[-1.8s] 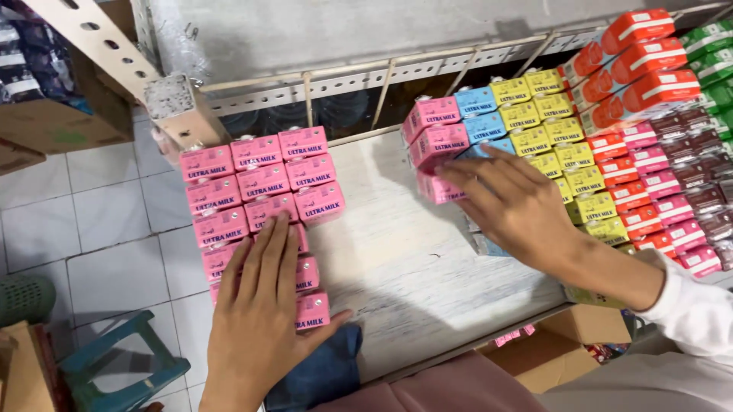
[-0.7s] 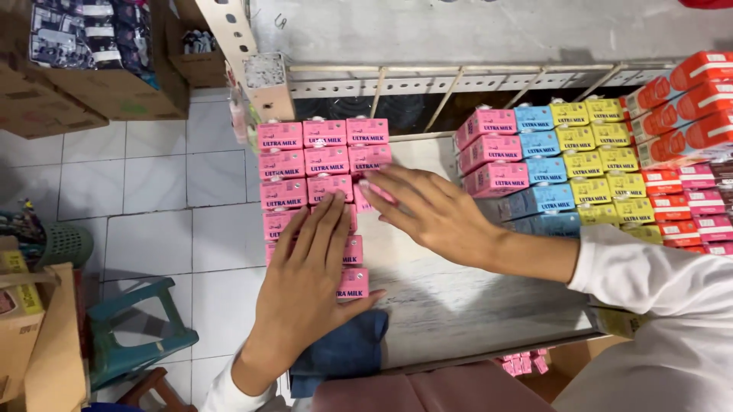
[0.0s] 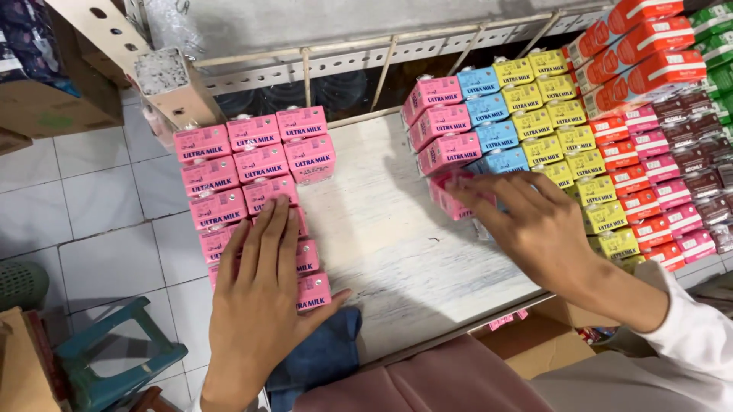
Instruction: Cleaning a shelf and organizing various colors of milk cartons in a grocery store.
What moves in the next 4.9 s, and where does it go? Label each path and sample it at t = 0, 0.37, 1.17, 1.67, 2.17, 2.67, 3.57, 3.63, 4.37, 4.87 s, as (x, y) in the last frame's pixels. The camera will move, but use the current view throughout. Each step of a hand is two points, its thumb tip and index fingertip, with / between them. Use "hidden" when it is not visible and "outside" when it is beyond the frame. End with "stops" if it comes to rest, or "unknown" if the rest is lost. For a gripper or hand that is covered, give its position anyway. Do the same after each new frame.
pink Ultra Milk carton: (455, 195) (449, 187) (468, 180) stops
pink Ultra Milk carton: (309, 157) (309, 157) (304, 167) (352, 223) (467, 222) (458, 214) (473, 206) stops
pink Ultra Milk carton: (301, 122) (301, 122) (301, 122) (301, 122) (301, 122) (301, 122) (361, 156) (381, 187) (491, 253) (484, 243)
right hand: (488, 217)/(455, 189) (480, 202)/(469, 176) (332, 199)/(298, 152) (395, 236)/(350, 210) (503, 251)/(474, 213) (501, 233)/(477, 201) (376, 183)/(365, 135) (412, 206)/(403, 159) (524, 285)/(515, 267) (517, 257)/(495, 229)

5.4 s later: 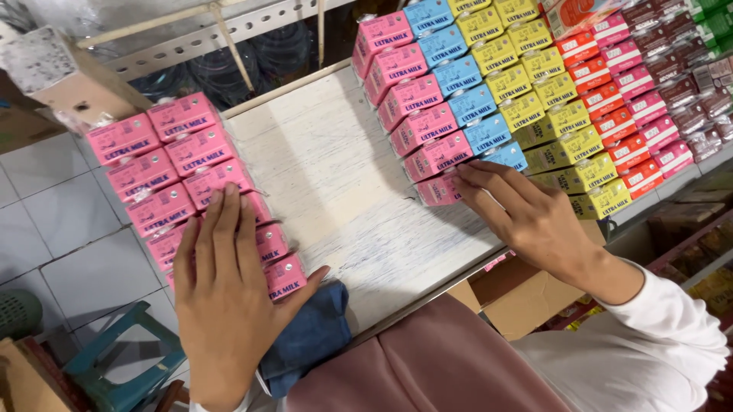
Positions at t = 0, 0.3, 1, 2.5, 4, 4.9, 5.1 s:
pink Ultra Milk carton: (441, 189) (390, 225) stops
pink Ultra Milk carton: (284, 277) (284, 277) (280, 282) (333, 77) (312, 62) stops
pink Ultra Milk carton: hidden hidden (237, 307) (236, 317) (335, 126) (324, 95) (324, 95)
pink Ultra Milk carton: (270, 243) (270, 243) (270, 243) (270, 243) (270, 243) (286, 266) (317, 276)
left hand: (322, 264)/(243, 203) (325, 273)/(239, 207) (280, 309)/(245, 280) (242, 339)/(207, 311) (223, 289)/(225, 253) (271, 307)/(262, 275) (298, 308)/(265, 280)
right hand: (481, 204)/(466, 182) (453, 215)/(453, 172) (312, 305)/(277, 268) (355, 91)/(334, 54) (376, 131)/(358, 118) (311, 301)/(266, 246) (336, 283)/(295, 249)

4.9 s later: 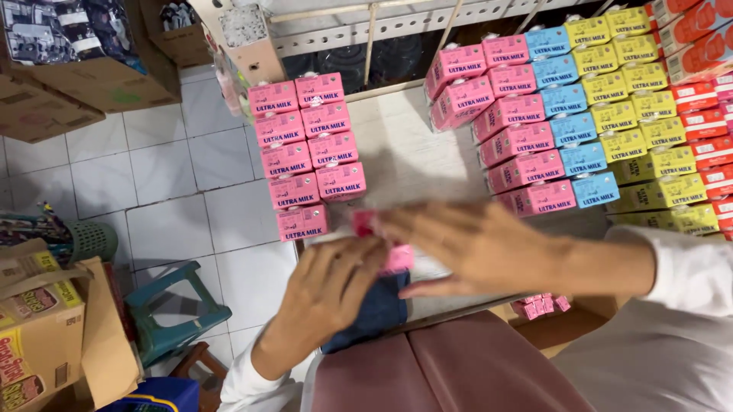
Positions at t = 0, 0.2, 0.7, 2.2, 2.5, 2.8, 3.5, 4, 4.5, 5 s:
pink Ultra Milk carton: (384, 240) (413, 256) (459, 137) (457, 122) stops
pink Ultra Milk carton: (340, 181) (340, 181) (340, 181) (468, 177) (472, 154) (463, 149) (454, 146) (461, 155) stops
pink Ultra Milk carton: (332, 150) (332, 150) (332, 150) (332, 150) (332, 150) (332, 150) (332, 150) (332, 150) (332, 150) (340, 173)
pink Ultra Milk carton: (301, 222) (301, 222) (301, 222) (301, 222) (301, 222) (301, 222) (301, 222) (301, 222) (291, 231) (296, 247)
left hand: (365, 273)/(372, 240) (395, 278)/(383, 243) (343, 215)/(330, 173) (439, 222)/(420, 149) (430, 152)/(414, 122) (413, 100)/(409, 79) (424, 129)/(413, 107) (327, 274)/(329, 251) (292, 254)/(265, 219) (300, 267)/(277, 236)
right hand: (411, 274)/(389, 213) (432, 265)/(409, 223) (478, 164)/(474, 133) (478, 197)/(468, 160) (480, 171)/(491, 138) (496, 170)/(490, 153) (474, 169)/(477, 152) (417, 223)/(432, 199) (344, 205)/(304, 154) (360, 192)/(342, 154)

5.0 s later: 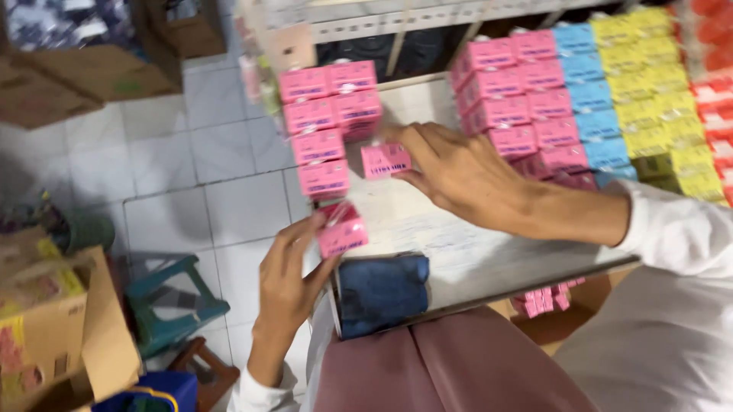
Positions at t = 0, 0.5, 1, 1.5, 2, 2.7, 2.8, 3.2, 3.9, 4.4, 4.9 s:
pink Ultra Milk carton: (386, 159) (502, 199) (485, 181) (497, 180) stops
pink Ultra Milk carton: (341, 229) (406, 239) (486, 238) (495, 225) (492, 225) (497, 212) stops
pink Ultra Milk carton: (357, 111) (357, 111) (357, 111) (357, 111) (357, 111) (357, 111) (357, 111) (357, 111) (357, 111) (357, 111) (319, 121)
pink Ultra Milk carton: (324, 179) (324, 179) (324, 179) (324, 179) (324, 179) (324, 179) (324, 179) (324, 179) (324, 179) (324, 179) (303, 182)
left hand: (342, 249)/(326, 217) (392, 255)/(388, 217) (477, 259)/(481, 213) (482, 247)/(457, 211) (482, 247)/(458, 185) (527, 220)/(478, 127) (537, 216)/(484, 127) (554, 203)/(564, 146) (519, 263)/(475, 154) (324, 218)/(312, 193) (298, 205)/(292, 174)
right hand: (409, 178)/(395, 138) (543, 220)/(521, 180) (534, 205)/(518, 174) (531, 249)/(525, 223) (536, 242)/(520, 226) (562, 213)/(665, 159) (565, 210)/(661, 160) (602, 211)/(649, 170) (621, 223)/(679, 203) (462, 223)/(460, 189) (336, 158)/(326, 102)

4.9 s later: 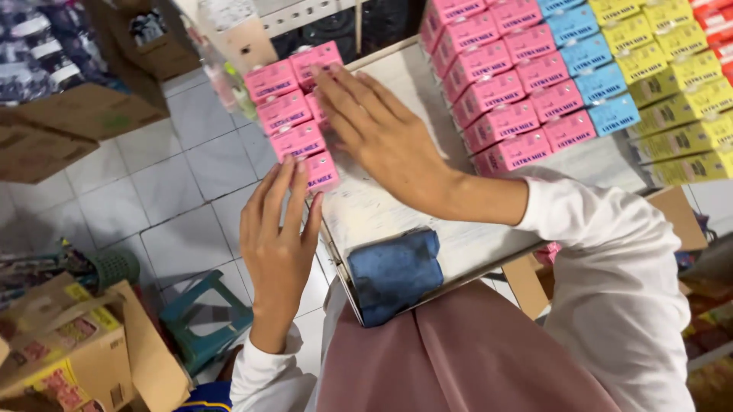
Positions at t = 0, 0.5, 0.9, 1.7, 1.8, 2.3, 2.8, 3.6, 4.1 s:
pink Ultra Milk carton: (320, 108) (423, 136) (582, 182) (597, 173) (593, 176) (591, 175) (571, 168) stops
pink Ultra Milk carton: (317, 172) (324, 191) (339, 194) (540, 203) (539, 200) (536, 199) (511, 189) stops
pink Ultra Milk carton: (317, 62) (317, 62) (317, 62) (317, 62) (317, 62) (317, 62) (317, 62) (350, 123) hidden
pink Ultra Milk carton: (298, 142) (298, 142) (298, 142) (298, 142) (298, 142) (298, 142) (298, 142) (283, 172) (319, 194)
left hand: (317, 195)/(306, 166) (323, 210)/(305, 180) (328, 217)/(321, 183) (515, 226)/(522, 201) (513, 219)/(505, 202) (494, 225)/(505, 203) (407, 212)/(375, 211) (287, 193)/(270, 172) (312, 216)/(303, 183)
right hand: (344, 141)/(323, 86) (453, 159)/(460, 80) (620, 205)/(599, 173) (586, 191)/(587, 164) (585, 193)/(599, 163) (574, 191)/(617, 155) (612, 193)/(613, 145) (375, 141)/(347, 103) unknown

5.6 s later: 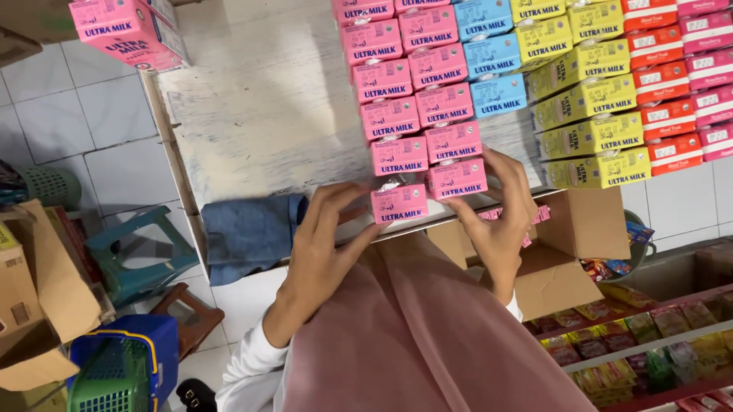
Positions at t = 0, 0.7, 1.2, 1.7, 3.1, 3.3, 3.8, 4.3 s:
pink Ultra Milk carton: (458, 179) (459, 183) (452, 186) (440, 181) stops
pink Ultra Milk carton: (126, 29) (126, 29) (126, 29) (126, 29) (146, 210) (348, 297) (471, 234) (448, 214)
pink Ultra Milk carton: hidden hidden hidden hidden outside outside (136, 220) (351, 259)
left hand: (381, 225)/(358, 184) (384, 227)/(367, 191) (384, 219)/(358, 191) (392, 254)/(358, 199) (146, 33)/outside (150, 31)/outside (141, 249)/(75, 192) (326, 264)/(326, 255)
right hand: (436, 196)/(479, 147) (446, 197)/(486, 155) (453, 202)/(482, 151) (477, 216)/(514, 152) (232, 244)/(166, 195) (399, 332)/(391, 292) (510, 254)/(521, 255) (490, 249)/(473, 223)

